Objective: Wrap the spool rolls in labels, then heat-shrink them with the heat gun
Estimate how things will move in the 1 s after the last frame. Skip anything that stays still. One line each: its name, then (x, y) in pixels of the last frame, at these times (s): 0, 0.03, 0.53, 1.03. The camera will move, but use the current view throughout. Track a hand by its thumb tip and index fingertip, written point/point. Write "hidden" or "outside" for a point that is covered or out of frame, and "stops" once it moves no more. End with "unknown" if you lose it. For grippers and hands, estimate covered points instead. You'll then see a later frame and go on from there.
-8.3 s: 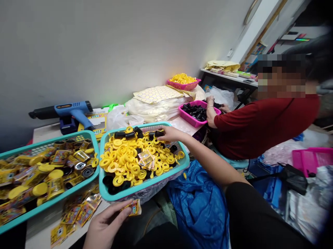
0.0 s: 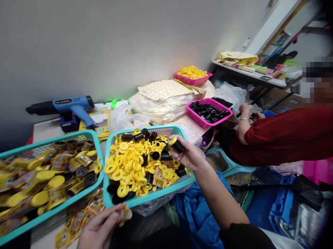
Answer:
yellow printed label sleeve: (124, 214) (123, 211) (99, 223) (98, 228)
black spool roll with yellow cap: (177, 145) (172, 151) (111, 214) (113, 221)
left hand: (116, 213)/(116, 206) (116, 213)/(116, 206) (88, 230)/(93, 216) (102, 230)/(100, 210)
right hand: (177, 140)/(168, 141) (174, 144)/(166, 146) (117, 224)/(116, 201) (113, 236)/(107, 214)

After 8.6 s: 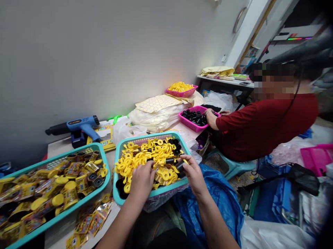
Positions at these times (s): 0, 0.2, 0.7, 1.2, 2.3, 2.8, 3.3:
black spool roll with yellow cap: (181, 165) (177, 172) (136, 213) hidden (110, 247) (106, 243) hidden
yellow printed label sleeve: hidden hidden (114, 226) (111, 234) outside outside hidden
left hand: (152, 169)/(154, 164) (142, 164)/(143, 163) (105, 242)/outside (106, 239)/(105, 221) outside/(106, 239) (92, 248)/(92, 231) outside
right hand: (183, 164)/(181, 158) (177, 167)/(172, 164) (117, 222)/(125, 225) (110, 234)/(124, 236) (113, 237)/(106, 230) (112, 239)/(106, 231) outside

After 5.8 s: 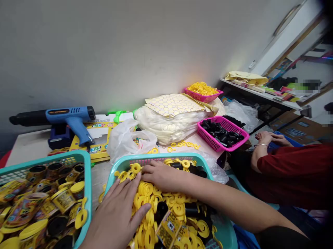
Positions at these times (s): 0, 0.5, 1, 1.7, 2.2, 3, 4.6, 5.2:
left hand: (147, 203)/(144, 174) (149, 205)/(147, 193) (149, 207)/(151, 185) (153, 236)/(158, 190) (164, 187)/(167, 160) (141, 189)/(145, 181) (161, 238)/(160, 234) (151, 210)/(147, 212)
right hand: (149, 182)/(139, 181) (144, 178)/(142, 182) (161, 186)/(162, 187) outside/(170, 225) outside/(143, 233) (183, 210)/(168, 196) (177, 231)/(171, 208) (183, 202)/(174, 198)

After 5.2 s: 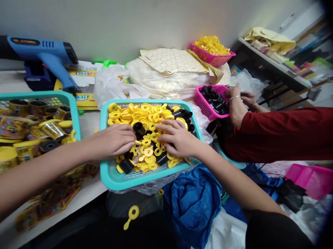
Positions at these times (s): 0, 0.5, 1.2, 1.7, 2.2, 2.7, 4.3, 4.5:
yellow plastic ring with tab: (133, 214) (133, 214) (174, 213) hidden hidden hidden hidden hidden
left hand: (134, 144)/(132, 148) (138, 150)/(143, 143) (144, 237)/(150, 214) (0, 247)/(23, 217) (13, 239)/(40, 216) (53, 214)/(32, 200) (68, 200)/(59, 181) (62, 196)/(52, 181)
right hand: (165, 144)/(158, 142) (173, 198)/(170, 200) (176, 204)/(172, 210) outside outside (76, 150)/(61, 148) unknown

